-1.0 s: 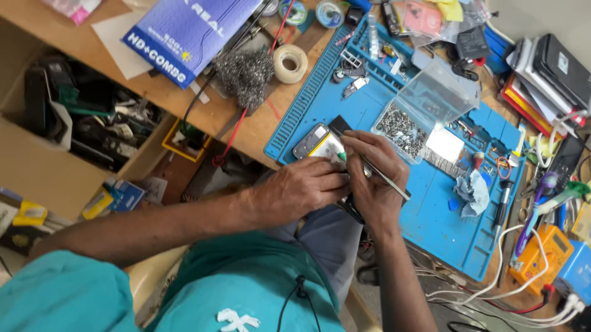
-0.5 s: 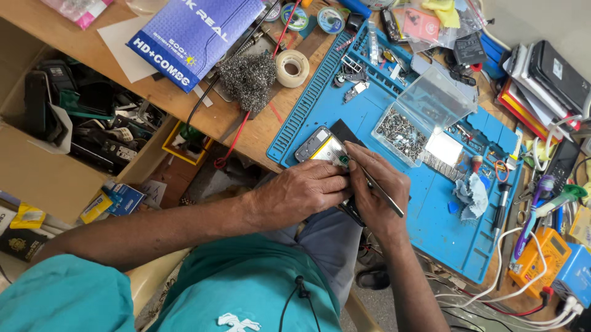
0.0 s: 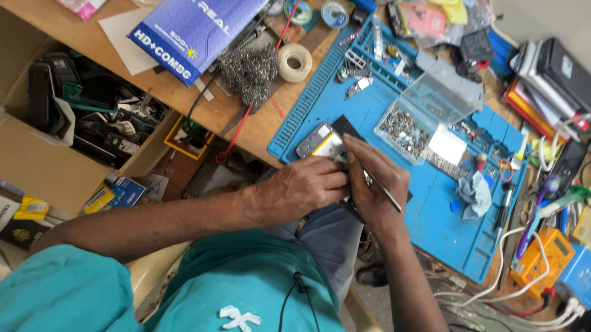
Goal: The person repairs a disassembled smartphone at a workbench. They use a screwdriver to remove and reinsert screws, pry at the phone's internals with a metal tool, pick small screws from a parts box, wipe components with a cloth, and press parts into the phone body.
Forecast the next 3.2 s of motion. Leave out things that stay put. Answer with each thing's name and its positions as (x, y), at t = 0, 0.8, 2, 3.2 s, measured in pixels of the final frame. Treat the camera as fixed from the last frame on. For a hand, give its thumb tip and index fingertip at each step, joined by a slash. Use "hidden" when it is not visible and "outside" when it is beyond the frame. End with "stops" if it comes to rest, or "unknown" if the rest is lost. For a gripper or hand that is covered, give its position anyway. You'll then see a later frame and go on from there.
thin metal pry tool: (380, 187) (371, 177) (379, 153) (368, 162)
left hand: (330, 199)/(343, 191) (330, 199)/(342, 191) (333, 200)/(349, 189) (300, 172)/(319, 116)
right hand: (351, 157)/(348, 142) (338, 150)/(334, 137) (340, 147)/(334, 138) (322, 159)/(313, 149)

